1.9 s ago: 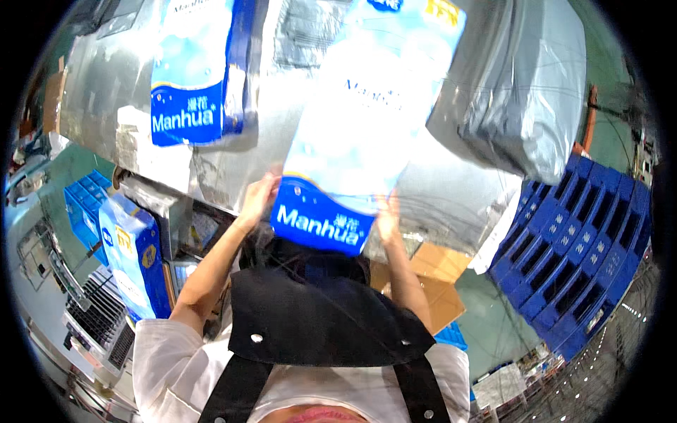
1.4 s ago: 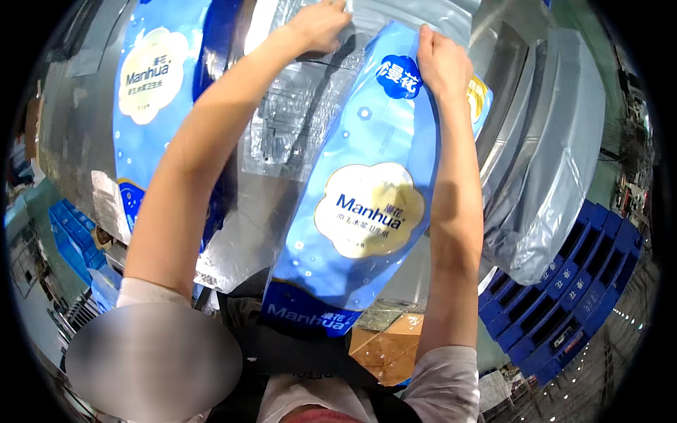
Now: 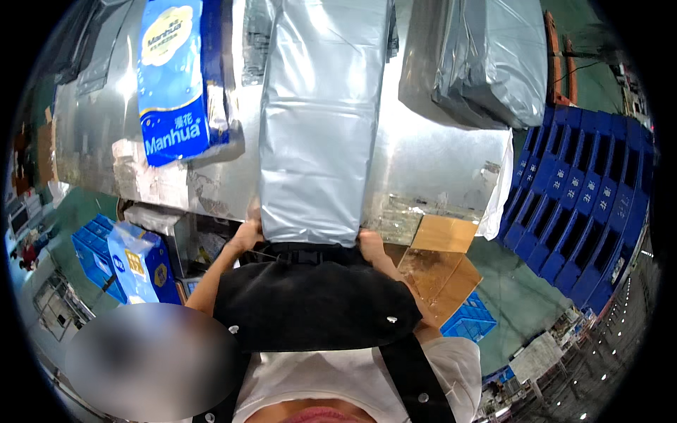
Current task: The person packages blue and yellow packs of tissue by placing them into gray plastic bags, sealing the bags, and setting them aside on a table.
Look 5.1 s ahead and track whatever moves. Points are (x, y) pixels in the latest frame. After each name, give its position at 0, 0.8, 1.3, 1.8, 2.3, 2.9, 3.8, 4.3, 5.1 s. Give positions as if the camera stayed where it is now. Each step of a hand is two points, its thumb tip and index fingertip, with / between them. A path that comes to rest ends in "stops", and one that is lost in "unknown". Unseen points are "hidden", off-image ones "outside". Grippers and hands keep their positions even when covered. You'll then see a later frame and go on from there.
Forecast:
gray plastic mailer bag: (320, 111) (322, 121) (322, 131) (319, 141) (323, 137) (317, 142) (311, 149) (310, 152) (319, 134)
left hand: (272, 229)/(271, 208) (267, 197)/(262, 204) (268, 190)/(261, 189) (257, 189)/(256, 190) (264, 182)/(280, 170) (251, 190)/(262, 177) (247, 189)/(249, 182) (246, 190)/(258, 172) (243, 180)/(247, 174)
right hand: (355, 228)/(355, 221) (305, 173)/(311, 157) (294, 195)/(296, 191) (368, 254)/(367, 248) (367, 191)/(353, 183) (428, 281)/(439, 273) (350, 228)/(358, 213) (442, 292)/(439, 284) (395, 189)/(387, 179)

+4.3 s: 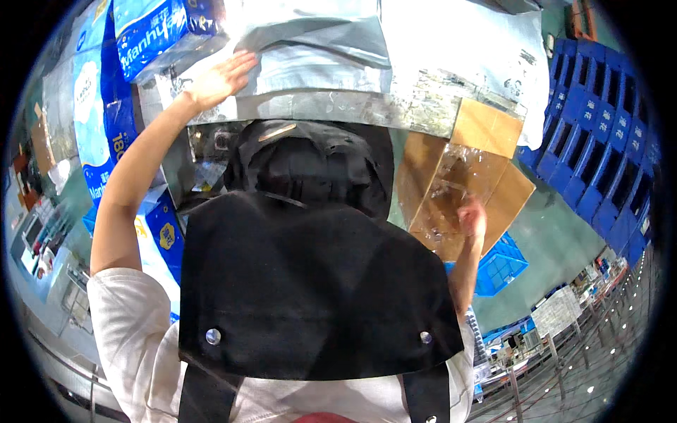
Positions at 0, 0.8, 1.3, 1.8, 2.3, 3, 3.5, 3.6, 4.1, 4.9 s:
gray plastic mailer bag: (315, 32) outside outside hidden hidden hidden hidden hidden hidden hidden
blue Manhua tissue pack: (100, 106) (100, 106) (100, 106) (100, 106) (100, 106) (100, 106) (100, 106) (100, 106) (128, 40) hidden
left hand: (240, 81)/(253, 60) (234, 65)/(238, 55) outside unknown
right hand: (489, 205)/(485, 195) (425, 58)/(413, 45) outside unknown

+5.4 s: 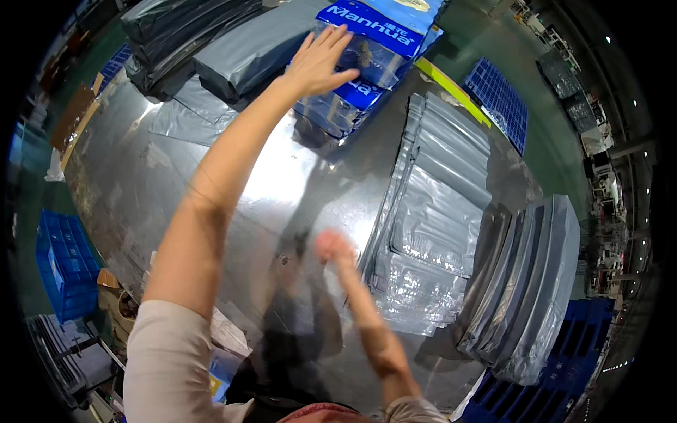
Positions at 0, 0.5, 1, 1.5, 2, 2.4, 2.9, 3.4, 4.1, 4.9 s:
blue Manhua tissue pack: (220, 375) (179, 355) (236, 340) (387, 337) (395, 337) (419, 339) (419, 328) (432, 321) stops
gray plastic mailer bag: hidden hidden hidden hidden hidden hidden (425, 197) (483, 261) (454, 260) (376, 319)
left hand: (355, 72)/(349, 34) (110, 304)/(105, 299) (191, 281)/(203, 271) (334, 363)/(324, 335) (356, 374)/(345, 346) (421, 273)/(412, 259) (380, 200)/(382, 193) (403, 223)/(401, 221) (382, 221)/(378, 215) (311, 358)/(316, 348)
right hand: (327, 239)/(323, 233) (222, 392)/(222, 363) (288, 327)/(283, 309) (412, 334)/(409, 322) (390, 386)/(394, 371) (463, 242)/(476, 230) (451, 234)/(449, 234) (484, 256)/(496, 247) (473, 235)/(469, 236) (392, 372)/(393, 369)

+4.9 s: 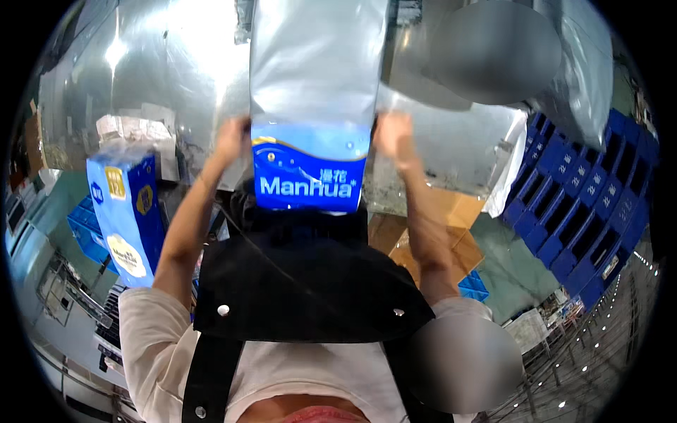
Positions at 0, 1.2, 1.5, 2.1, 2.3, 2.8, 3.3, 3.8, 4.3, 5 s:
gray plastic mailer bag: (317, 58) (321, 98) (319, 111) (318, 119) (314, 109) (326, 70) (471, 113) (603, 64) hidden hidden
blue Manhua tissue pack: (127, 222) (127, 222) (127, 222) (127, 222) (127, 222) (127, 222) (127, 222) (127, 222) (127, 222) (112, 127)
left hand: (253, 134)/(257, 119) (266, 170)/(264, 173) (260, 160)/(259, 162) (234, 146)/(243, 127) (248, 157)/(257, 146) (264, 85)/(264, 79) outside unknown
right hand: (378, 131)/(379, 129) (295, 174)/(295, 166) (296, 183)/(296, 180) (384, 176)/(371, 165) (382, 163)/(372, 155) (372, 89)/(376, 82) (572, 162)/(570, 111) (637, 174)/(633, 147) (633, 176)/(644, 182) (185, 125)/(190, 119)

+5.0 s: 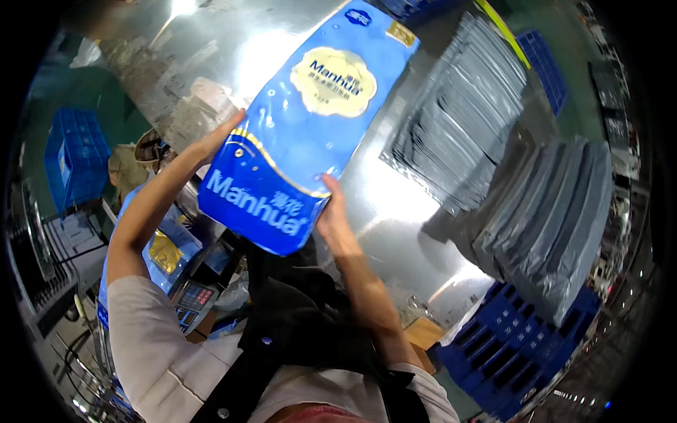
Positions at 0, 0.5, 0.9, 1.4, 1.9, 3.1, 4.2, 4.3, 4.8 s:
blue Manhua tissue pack: (312, 122) (444, 183) (431, 224) (451, 209) (442, 225) (413, 212) hidden hidden hidden
gray plastic mailer bag: hidden hidden hidden (456, 106) (456, 123) (459, 132) (393, 227) (397, 226) (390, 245)
left hand: (250, 117)/(263, 126) (417, 167)/(415, 164) (385, 197)/(376, 199) (440, 111)/(447, 109) (425, 146)/(430, 142) (413, 142)/(410, 138) (312, 259)/(303, 262) (314, 259)/(306, 261) (308, 257)/(308, 253)
right hand: (325, 174)/(318, 168) (480, 231)/(474, 215) (437, 257)/(433, 245) (497, 140)/(496, 150) (497, 155)/(493, 160) (462, 194)/(463, 198) (361, 264)/(367, 256) (360, 261)/(366, 253) (318, 268)/(320, 265)

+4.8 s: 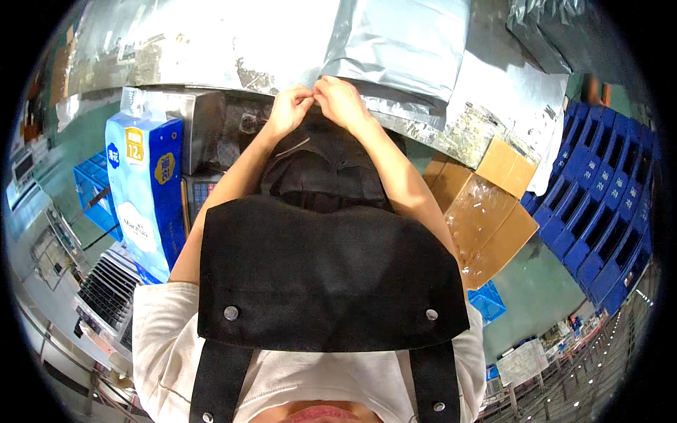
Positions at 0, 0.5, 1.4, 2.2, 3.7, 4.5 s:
gray plastic mailer bag: (400, 48) (387, 48) (402, 8) hidden hidden hidden
blue Manhua tissue pack: (145, 196) (145, 196) (145, 196) (145, 196) (218, 7) (427, 14)
left hand: (311, 100)/(311, 97) (292, 102)/(292, 101) outside unknown
right hand: (319, 98)/(320, 94) (444, 219)/(444, 207) (443, 40)/(440, 38) unknown

